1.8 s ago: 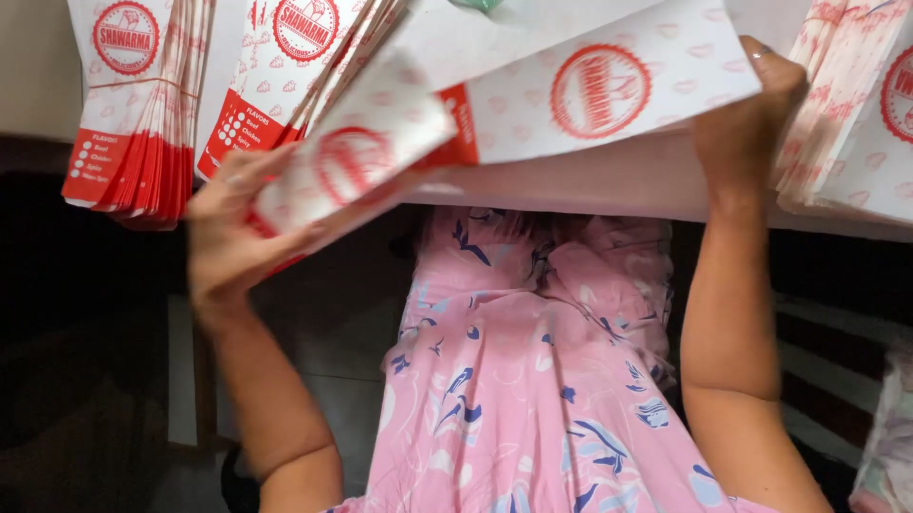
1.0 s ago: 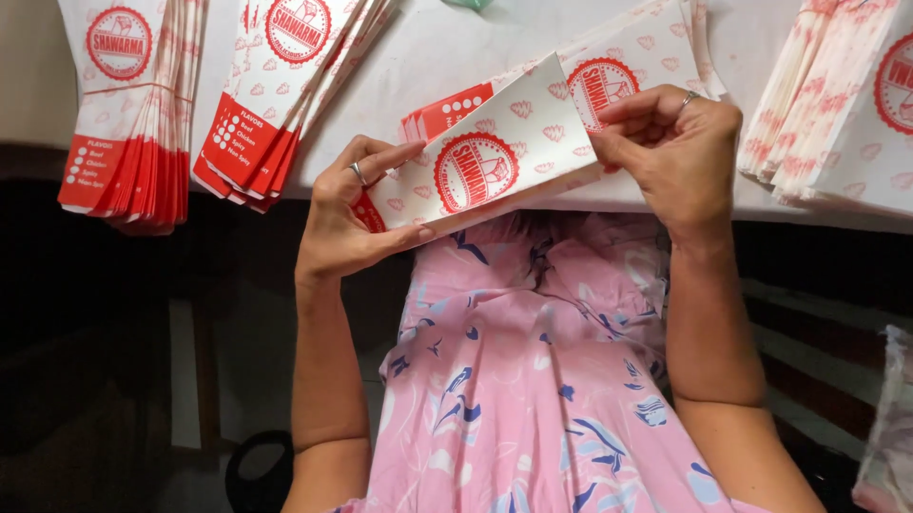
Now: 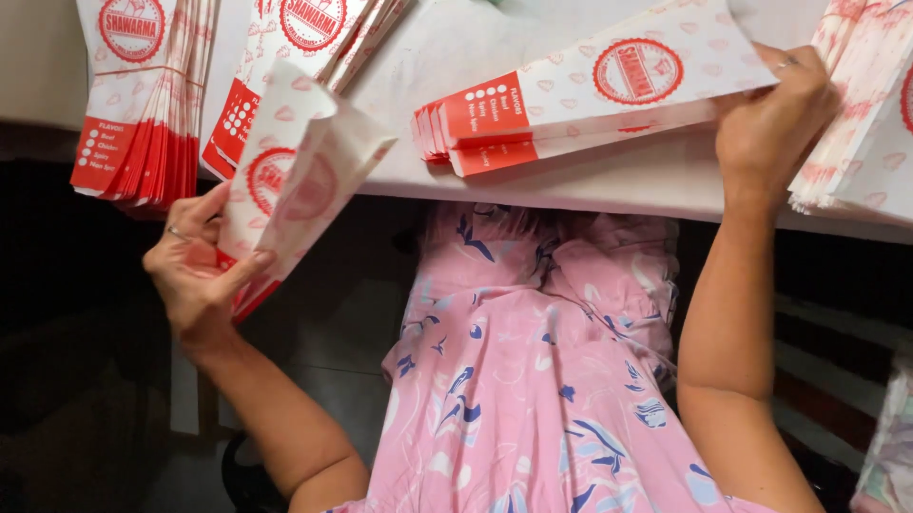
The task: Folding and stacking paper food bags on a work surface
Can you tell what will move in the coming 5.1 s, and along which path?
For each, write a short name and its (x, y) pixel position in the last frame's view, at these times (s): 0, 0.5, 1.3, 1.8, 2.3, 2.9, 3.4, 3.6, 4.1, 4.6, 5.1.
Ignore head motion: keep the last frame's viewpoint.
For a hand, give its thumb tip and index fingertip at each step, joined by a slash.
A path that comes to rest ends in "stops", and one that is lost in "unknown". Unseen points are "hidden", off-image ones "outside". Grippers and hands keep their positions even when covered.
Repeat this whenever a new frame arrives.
bunch of nested red and white shawarma bags: (290, 190) (490, 180) (282, 192) (468, 186) (331, 193) (451, 192) (463, 193) (425, 197) (352, 195) (461, 201) (315, 198)
red and white shawarma paper bag: hidden hidden hidden hidden (567, 92) (600, 77) (600, 77) hidden hidden hidden hidden
red and white shawarma paper bag: hidden hidden hidden hidden hidden hidden (585, 123) (564, 131) (596, 83) (596, 83) hidden
left hand: (275, 253)/(222, 186) (450, 237)/(434, 149) (266, 258)/(213, 191) (430, 238)/(413, 155) (305, 247)/(266, 186) (407, 240)/(390, 163) (422, 248)/(403, 163) (387, 240)/(366, 169) (316, 255)/(281, 186) (422, 257)/(402, 172) (287, 262)/(246, 193)
right hand: (764, 72)/(749, 28) (603, 138)/(599, 124) (752, 85)/(737, 57) (581, 142)/(584, 125) (691, 61)/(694, 58) (555, 160)/(570, 122) (594, 131)/(595, 116) (650, 86)/(651, 102) (775, 43)/(771, 10) (569, 151)/(582, 128) (740, 71)/(741, 106)

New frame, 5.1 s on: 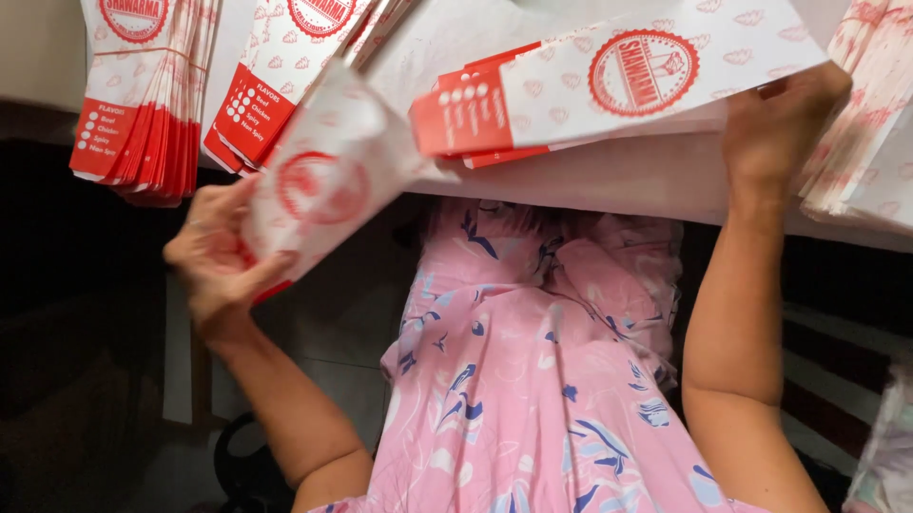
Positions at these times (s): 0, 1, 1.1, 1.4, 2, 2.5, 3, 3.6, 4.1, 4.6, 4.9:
bunch of nested red and white shawarma bags: (322, 188) (476, 189) (474, 190) (366, 187) (610, 56) hidden hidden hidden hidden hidden hidden
stack of flattened red and white shawarma bags: (578, 131) (578, 131) (578, 131) (578, 131) (578, 131) (600, 96) (580, 93) (589, 94) stops
bunch of nested red and white shawarma bags: hidden hidden hidden hidden hidden hidden hidden hidden (303, 57) (425, 82) (497, 138)
red and white shawarma paper bag: hidden hidden (592, 128) (625, 99) (666, 108) hidden hidden hidden hidden hidden hidden
left hand: (292, 252)/(252, 181) (435, 245)/(416, 155) (433, 245)/(413, 155) (340, 243)/(304, 163) (536, 112)/outside (581, 194)/(585, 17) (539, 141)/(570, 22) (591, 152)/(567, 56) (344, 74)/(260, 19) (364, 123)/(321, 34) (443, 196)/(419, 101)
right hand: (757, 72)/(756, 108) (573, 141)/(585, 131) (588, 133)/(595, 117) (741, 62)/(721, 84) (754, 100)/(752, 100) (638, 109)/outside (627, 148)/(586, 23) (641, 94)/(661, 31) (674, 103)/(708, 41) (666, 57)/(658, 38) (594, 98)/(620, 88)

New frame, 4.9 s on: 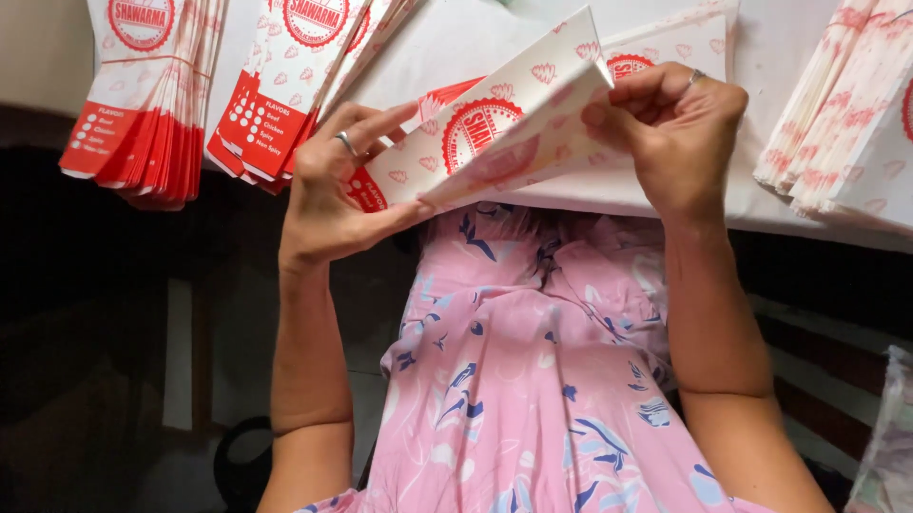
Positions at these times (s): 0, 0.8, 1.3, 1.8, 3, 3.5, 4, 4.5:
bunch of nested red and white shawarma bags: (488, 143) (332, 164) (504, 178) (348, 182) (357, 186) (309, 185) (476, 191) (455, 201)
left hand: (436, 199)/(412, 108) (299, 234)/(252, 158) (458, 242)/(443, 144) (316, 243)/(277, 172) (323, 251)/(280, 178) (289, 244)/(239, 178) (427, 244)/(411, 162) (411, 248)/(389, 167)
right hand: (582, 104)/(607, 94) (773, 86)/(765, 43) (607, 134)/(618, 122) (721, 85)/(716, 80) (703, 46)/(691, 65) (712, 75)/(712, 77) (585, 139)/(597, 117) (608, 117)/(613, 114)

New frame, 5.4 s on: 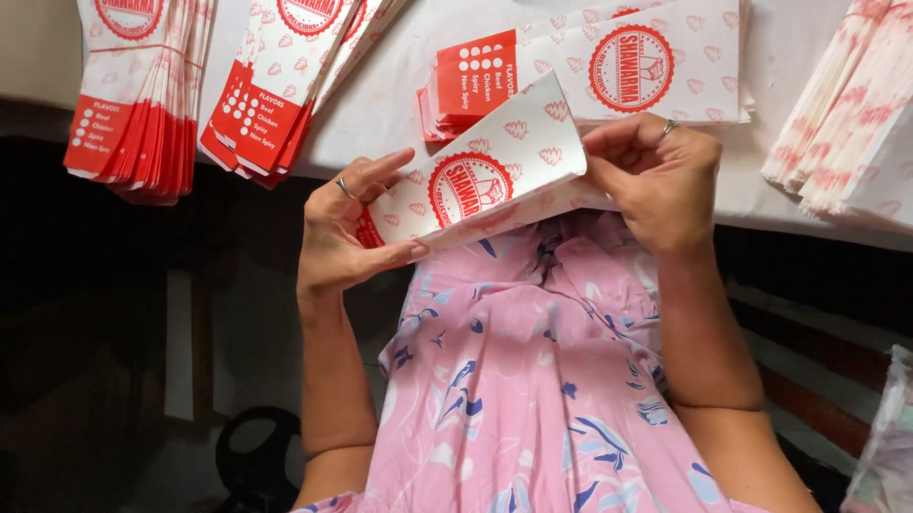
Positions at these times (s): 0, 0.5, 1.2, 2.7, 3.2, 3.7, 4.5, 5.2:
bunch of nested red and white shawarma bags: (471, 191) (427, 198) (442, 196) (418, 199) (421, 205) (263, 51) (234, 29) (234, 29)
red and white shawarma paper bag: hidden (569, 134) (612, 91) hidden hidden hidden hidden hidden
red and white shawarma paper bag: hidden hidden hidden hidden (556, 145) (620, 63) hidden hidden
left hand: (426, 245)/(401, 151) (389, 247)/(359, 165) (395, 252)/(369, 165) (372, 259)/(341, 173) (386, 253)/(359, 171) (280, 86)/(220, 47) (519, 114)/outside (584, 140)/(566, 45)
right hand: (572, 155)/(587, 135) (665, 102)/(672, 122) (657, 109)/(653, 100) (756, 59)/(727, 64) (645, 116)/(653, 114) (749, 77)/(745, 103) (630, 156)/outside (557, 113)/(562, 39)

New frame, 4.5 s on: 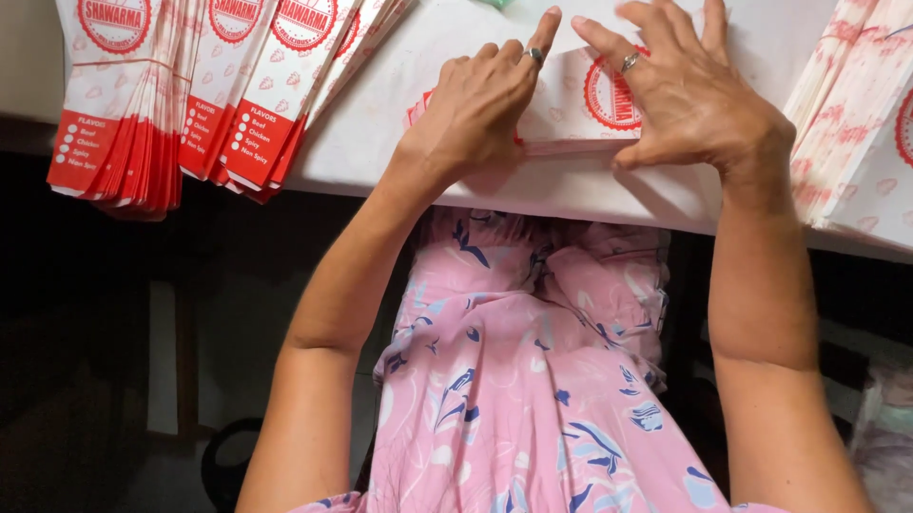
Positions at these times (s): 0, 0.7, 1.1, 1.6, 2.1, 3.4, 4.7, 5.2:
bunch of nested red and white shawarma bags: (225, 57) (225, 57) (225, 57) (225, 57) (196, 33) (386, 32) (403, 51) (499, 59)
left hand: (509, 130)/(550, 11) (572, 156)/(554, 64) (545, 135)/(538, 64) (265, 63)/(202, 28) (210, 42)/(213, 45) (324, 75)/(319, 60) (325, 105)/(326, 88) (432, 104)/(433, 89)
right hand: (618, 172)/(577, 23) (547, 131)/(550, 59) (623, 99)/(639, 30) (625, 99)/(650, 21) (631, 104)/(660, 32) (625, 104)/(597, 58) unknown

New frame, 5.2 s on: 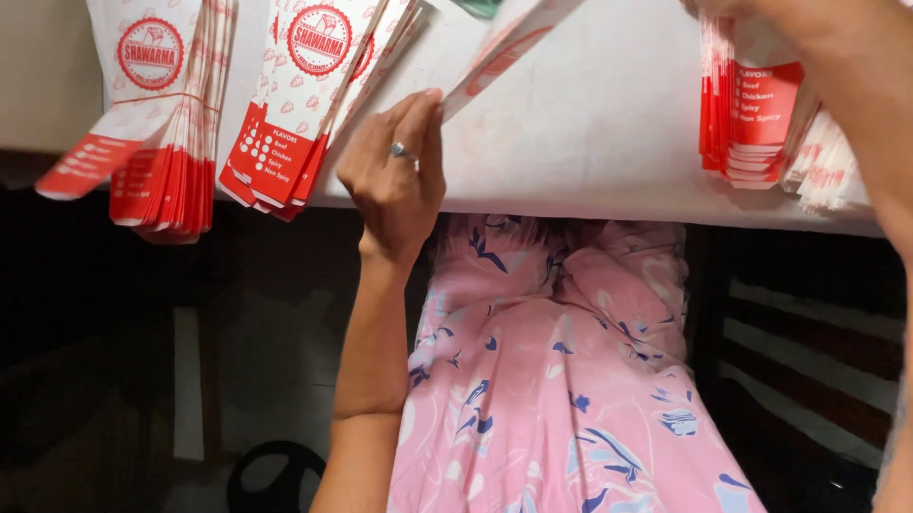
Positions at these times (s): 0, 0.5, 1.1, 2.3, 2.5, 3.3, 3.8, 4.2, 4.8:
bunch of nested red and white shawarma bags: (492, 60) (527, 111) (437, 104) (437, 104) (437, 104) hidden hidden hidden hidden
bunch of nested red and white shawarma bags: hidden hidden (301, 87) (457, 157) (467, 165) (375, 184) (361, 178) (466, 175) (281, 182)
red and white shawarma paper bag: hidden hidden hidden hidden hidden (532, 117) (539, 90) (539, 90) hidden
left hand: (435, 110)/(434, 96) (518, 147)/(513, 129) (347, 111)/(274, 72) (412, 199)/(403, 134) (425, 211)/(414, 142) (353, 229)/(320, 163) (339, 228)/(299, 164) (441, 219)/(419, 144) (279, 228)/(227, 176)

